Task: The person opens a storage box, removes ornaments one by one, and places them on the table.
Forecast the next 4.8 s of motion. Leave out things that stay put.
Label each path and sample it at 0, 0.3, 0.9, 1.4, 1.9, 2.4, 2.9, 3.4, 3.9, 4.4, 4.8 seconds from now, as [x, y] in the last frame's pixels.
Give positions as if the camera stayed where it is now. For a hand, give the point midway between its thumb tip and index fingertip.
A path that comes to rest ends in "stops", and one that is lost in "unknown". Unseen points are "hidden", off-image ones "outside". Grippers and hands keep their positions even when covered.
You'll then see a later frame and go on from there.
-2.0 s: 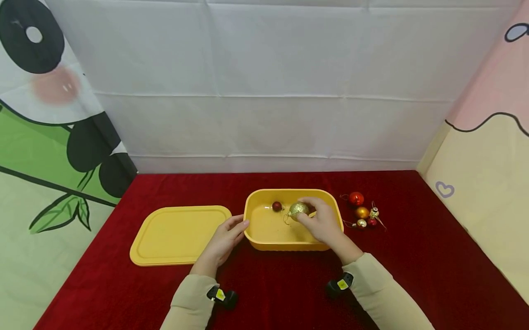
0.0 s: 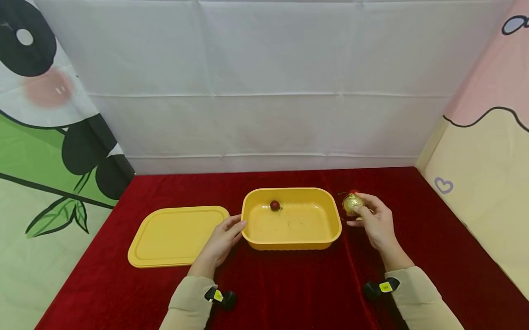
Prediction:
large glittery gold ball ornament: [353, 205] [361, 201] [384, 202] [387, 207] [384, 209] [379, 211] stops
right hand: [346, 198] [352, 197] [373, 199] [375, 205] [375, 205] [375, 205] [375, 201] [351, 196] [321, 196] [295, 200] [281, 202]

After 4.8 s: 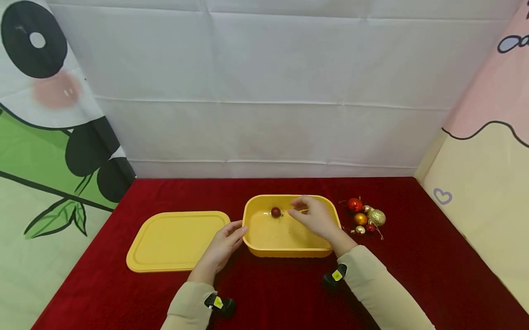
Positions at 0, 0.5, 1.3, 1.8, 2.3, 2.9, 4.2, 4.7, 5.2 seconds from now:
small dark red ball ornament: [276, 212] [276, 212] [275, 214] [277, 220] [279, 219] [293, 213] [327, 209] [349, 210] [380, 219]
right hand: [282, 208] [270, 212] [267, 217] [269, 221] [269, 220] [283, 215] [318, 207] [341, 210] [371, 218]

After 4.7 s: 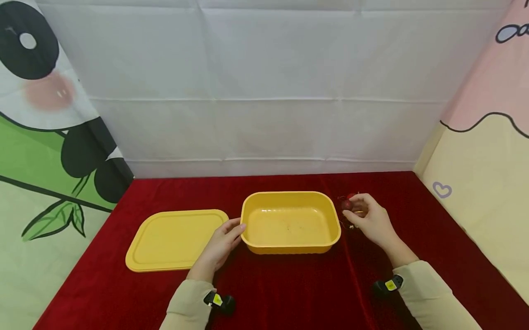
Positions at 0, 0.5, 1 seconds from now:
small dark red ball ornament: [347, 205] [378, 214] [381, 220]
right hand: [339, 206] [369, 213] [374, 222]

